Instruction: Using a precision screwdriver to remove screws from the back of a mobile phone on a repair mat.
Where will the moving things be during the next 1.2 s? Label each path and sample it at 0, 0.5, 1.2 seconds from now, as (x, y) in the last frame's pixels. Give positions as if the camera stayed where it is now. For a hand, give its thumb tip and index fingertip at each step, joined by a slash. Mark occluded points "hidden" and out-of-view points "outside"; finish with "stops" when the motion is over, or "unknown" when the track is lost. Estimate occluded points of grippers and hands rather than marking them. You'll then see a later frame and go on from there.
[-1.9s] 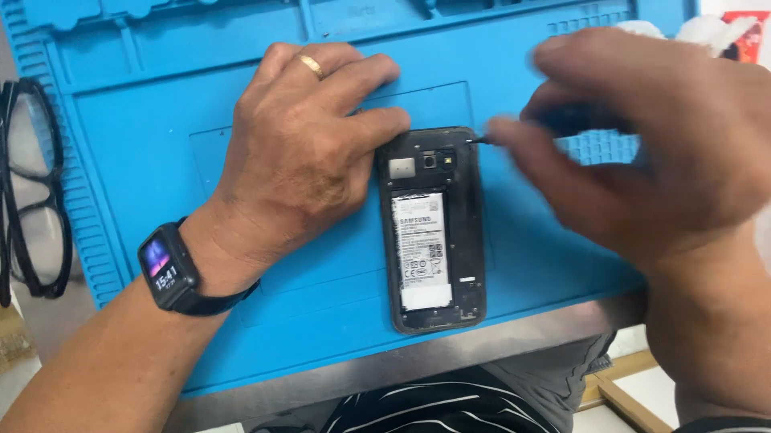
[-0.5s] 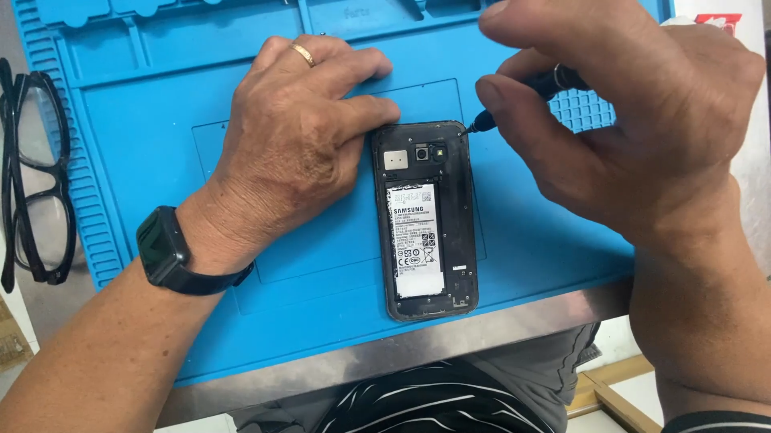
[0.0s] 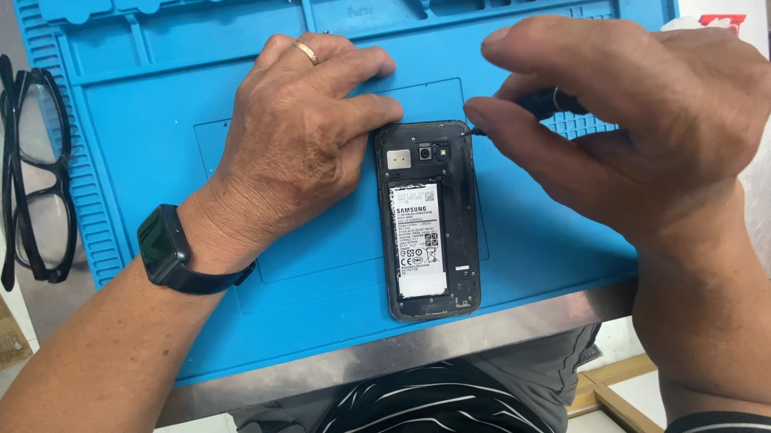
black precision screwdriver: (542, 105) (551, 89) (558, 86)
right hand: (472, 76)/(505, 44) (493, 68)/(494, 52) (485, 53)/(513, 44)

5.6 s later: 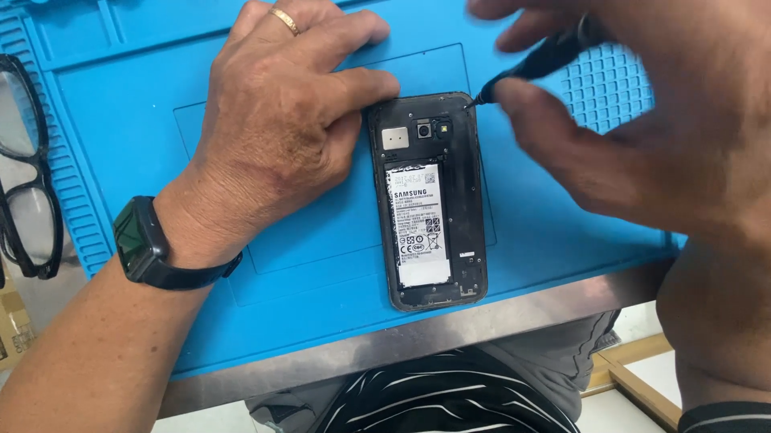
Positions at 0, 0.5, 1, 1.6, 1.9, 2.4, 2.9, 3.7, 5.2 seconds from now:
black precision screwdriver: hidden hidden (582, 45) (605, 38) (574, 47) (621, 71) (570, 8) (574, 98) (552, 78)
left hand: (361, 80)/(388, 91) (362, 81)/(387, 88) (362, 90)/(389, 94) (375, 88)/(381, 107) (367, 81)/(369, 99) (351, 46)/(367, 75) (357, 50)/(375, 81) (356, 62)/(375, 86) (339, 82)/(380, 76)

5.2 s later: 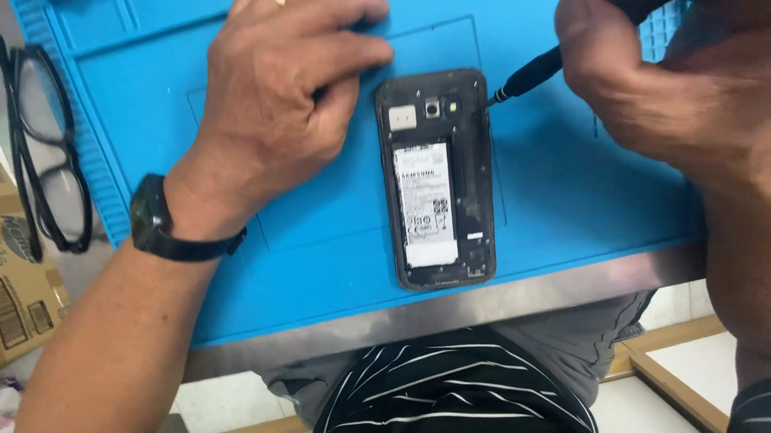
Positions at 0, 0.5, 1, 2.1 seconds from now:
black precision screwdriver: (566, 53) (592, 50) (569, 85) hidden
right hand: outside (539, 44)/(574, 25) (517, 88)/(522, 12) unknown

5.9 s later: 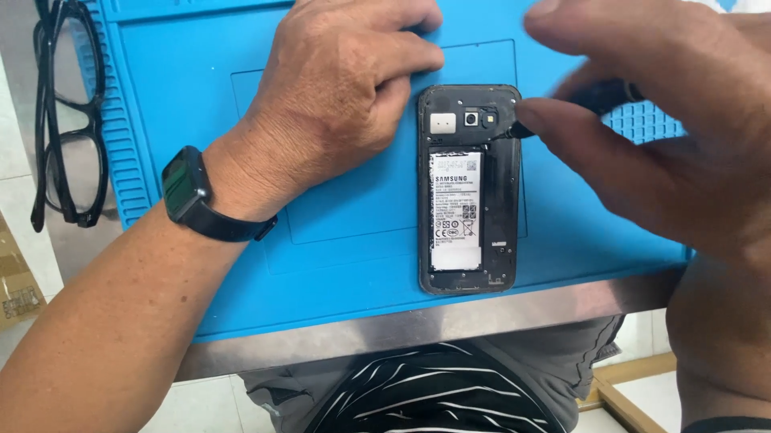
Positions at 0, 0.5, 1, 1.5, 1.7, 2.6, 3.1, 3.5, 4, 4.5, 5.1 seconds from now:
black precision screwdriver: (584, 101) (603, 109) (625, 133) (575, 139) (546, 111) (526, 124) (491, 127) stops
left hand: (395, 64)/(432, 69) (376, 29)/(425, 26) (336, 3)/outside (350, 14)/(401, 5) (350, 15)/(400, 4) (348, 13)/(397, 4) (351, 14)/(400, 3) (354, 16)/(402, 4) (355, 14)/(404, 2) (357, 12)/(404, 4) (355, 12)/(405, 9)
right hand: (534, 118)/(549, 23) (571, 143)/(583, 37) (575, 144)/(576, 127) (551, 140)/(539, 117) (533, 142)/(567, 66) (517, 138)/(534, 104) (503, 143)/(523, 116) (507, 149)/(530, 132) (502, 144)/(521, 128) (512, 138)/(517, 134) (511, 137)/(520, 129)

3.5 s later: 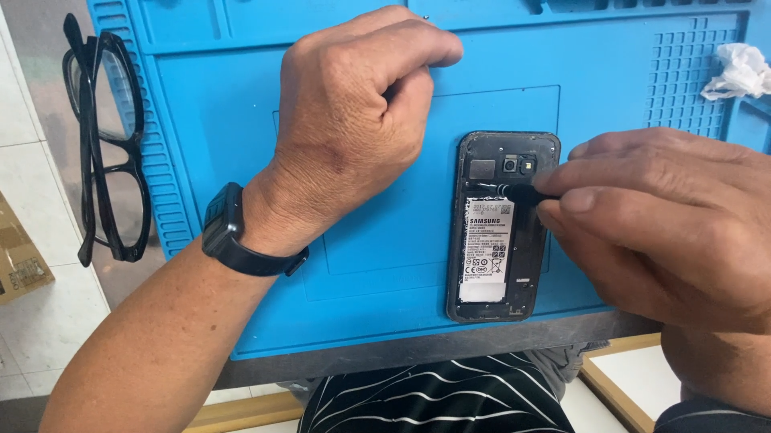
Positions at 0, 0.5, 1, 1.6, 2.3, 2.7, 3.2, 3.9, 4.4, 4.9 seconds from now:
black precision screwdriver: (530, 194) (530, 194) (525, 195) (528, 195) (525, 195) (512, 197) (526, 194) (518, 196) stops
right hand: (546, 211)/(572, 201) (541, 207)/(563, 198) (552, 202)/(558, 202) (552, 204)/(563, 201) (547, 210)/(558, 200) (536, 242)/(542, 216) (548, 215)/(563, 212) (538, 242)/(551, 215) (536, 254)/(549, 214) (529, 239)/(551, 213)

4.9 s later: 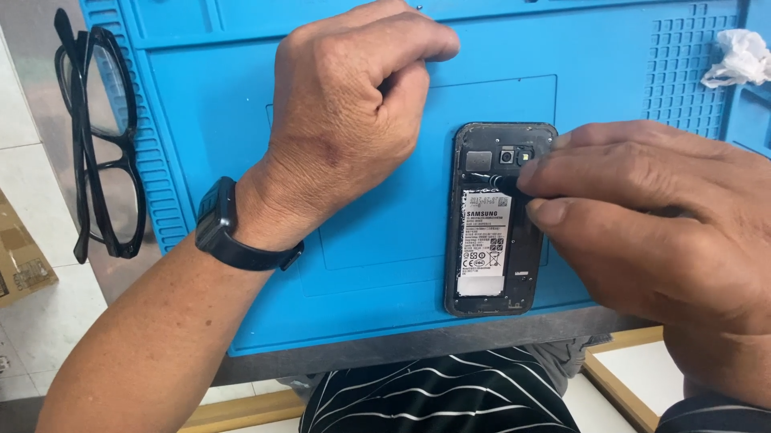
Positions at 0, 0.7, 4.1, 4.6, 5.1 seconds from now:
black precision screwdriver: (512, 186) (513, 189) (534, 164) (532, 191) (534, 182)
left hand: (399, 55)/(450, 57) (400, 58)/(451, 56) (400, 71)/(405, 110) (407, 61)/(399, 107) (389, 79)/(363, 112)
right hand: (525, 231)/(546, 204) (535, 213)/(550, 211) (500, 156)/(474, 114) (486, 173)/(470, 158) (548, 197)/(445, 147)

